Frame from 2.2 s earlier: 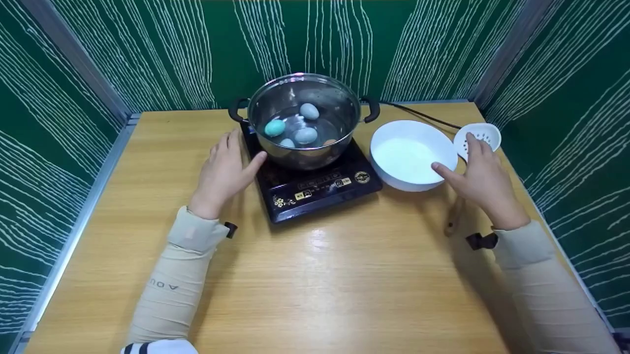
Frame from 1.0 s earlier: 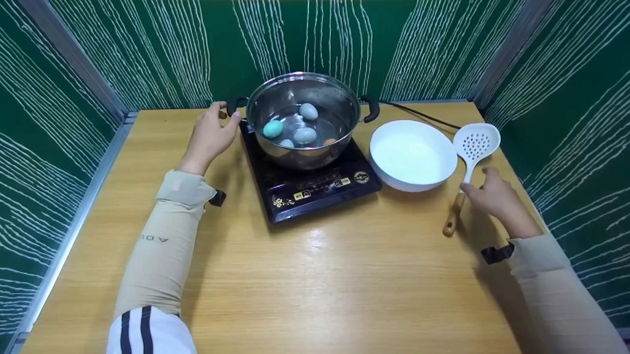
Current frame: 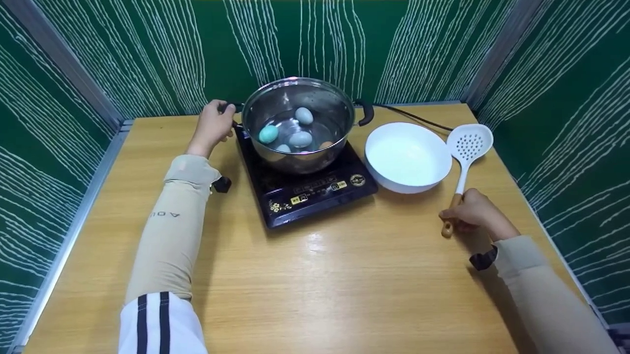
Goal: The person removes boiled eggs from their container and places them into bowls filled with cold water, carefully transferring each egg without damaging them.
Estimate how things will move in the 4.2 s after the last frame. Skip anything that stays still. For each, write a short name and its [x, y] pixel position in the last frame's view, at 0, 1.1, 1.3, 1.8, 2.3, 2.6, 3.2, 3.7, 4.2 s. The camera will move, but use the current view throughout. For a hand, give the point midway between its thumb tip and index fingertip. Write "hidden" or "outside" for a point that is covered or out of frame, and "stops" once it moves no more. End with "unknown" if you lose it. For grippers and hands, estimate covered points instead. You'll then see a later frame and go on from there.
white slotted spoon with wooden handle: [465, 169] [467, 171] [470, 171] [477, 137] [448, 116] [433, 112] [403, 110] [384, 106] [369, 102]
left hand: [243, 102] [245, 110] [246, 113] [247, 120] stops
right hand: [458, 210] [467, 195] [475, 192] [489, 174] [479, 162] [472, 158] [459, 148] [444, 134] [430, 120]

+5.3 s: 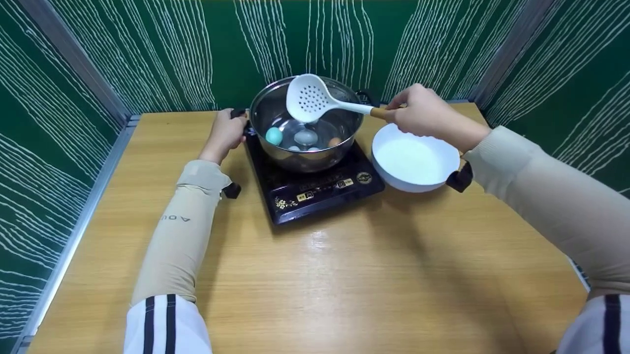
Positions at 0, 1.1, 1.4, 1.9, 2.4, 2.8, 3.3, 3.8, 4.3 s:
white slotted spoon with wooden handle: [341, 105] [322, 118] [318, 123] [315, 136] [314, 140] [316, 135] [332, 125] [350, 114] [363, 108]
turquoise egg: [274, 136] [274, 136] [274, 136] [274, 144] [276, 134] [278, 125] [296, 114] [313, 103] [324, 96]
right hand: [396, 115] [369, 127] [365, 134] [361, 142] [370, 139] [376, 137] [393, 128] [410, 119] [429, 111]

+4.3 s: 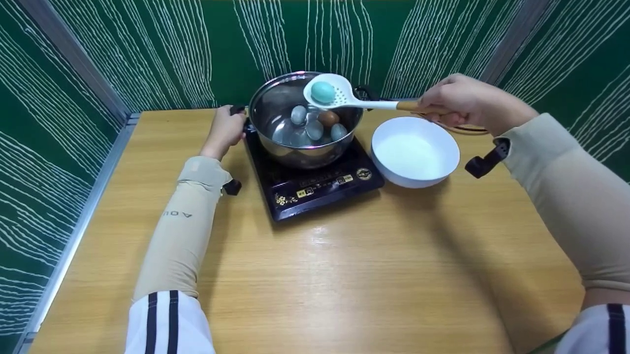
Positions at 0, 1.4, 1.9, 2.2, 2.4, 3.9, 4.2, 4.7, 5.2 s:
white slotted spoon with wooden handle: [362, 104] [417, 93] [438, 100] [446, 110] [446, 116] [441, 154] [441, 152] [448, 140] [456, 117]
turquoise egg: [323, 92] [374, 76] [394, 82] [404, 92] [404, 101] [397, 162] [397, 166] [407, 165] [407, 165]
right hand: [428, 107] [492, 96] [514, 107] [521, 116] [522, 123] [513, 156] [516, 153] [520, 147] [522, 128]

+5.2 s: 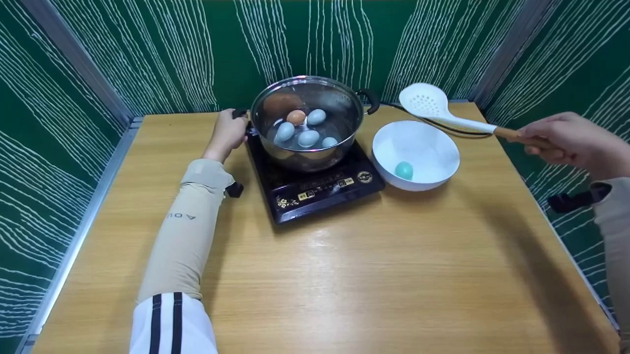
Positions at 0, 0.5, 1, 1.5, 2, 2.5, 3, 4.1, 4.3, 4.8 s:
white slotted spoon with wooden handle: [456, 120] [450, 96] [426, 87] [398, 88] [370, 95] [354, 101] [343, 110] [328, 134] stops
right hand: [522, 131] [524, 110] [503, 94] [472, 91] [440, 93] [417, 102] [400, 114] [382, 128] [383, 129] [390, 127]

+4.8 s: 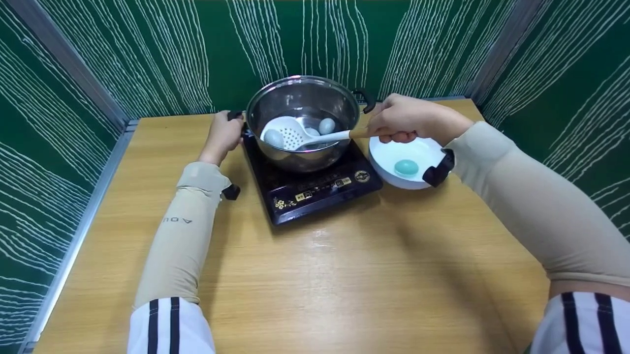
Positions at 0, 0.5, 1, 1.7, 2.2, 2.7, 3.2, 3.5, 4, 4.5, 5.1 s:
white slotted spoon with wooden handle: [317, 140] [321, 127] [336, 115] [361, 105] [373, 103] [386, 102] [402, 99] [412, 100] [430, 103] [439, 113] [435, 134]
pale grey-blue egg: [274, 139] [278, 121] [296, 106] [318, 94] [331, 90] [343, 88] [360, 84] [368, 83] [386, 84] [394, 95] [386, 124]
right hand: [383, 132] [389, 125] [405, 116] [430, 109] [442, 108] [455, 107] [472, 108] [481, 108] [500, 112] [507, 124] [507, 144]

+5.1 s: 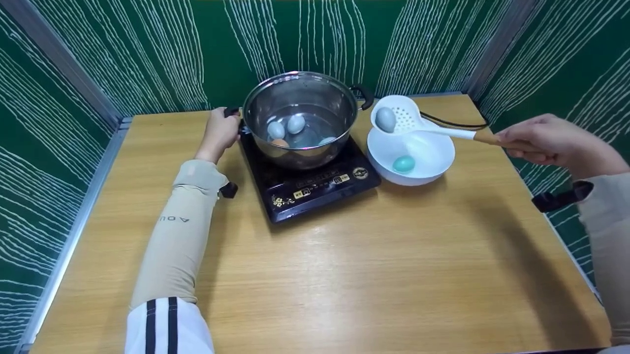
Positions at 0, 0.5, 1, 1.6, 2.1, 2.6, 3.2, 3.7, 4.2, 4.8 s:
white slotted spoon with wooden handle: [434, 129] [437, 139] [437, 143] [443, 131] [442, 106] [426, 86] [394, 84] [369, 86] [357, 91] [348, 94]
pale grey-blue egg: [386, 119] [388, 136] [387, 149] [392, 160] stops
right hand: [507, 138] [508, 143] [509, 147] [511, 137] [510, 117] [493, 99] [461, 94] [438, 92] [419, 93] [399, 98]

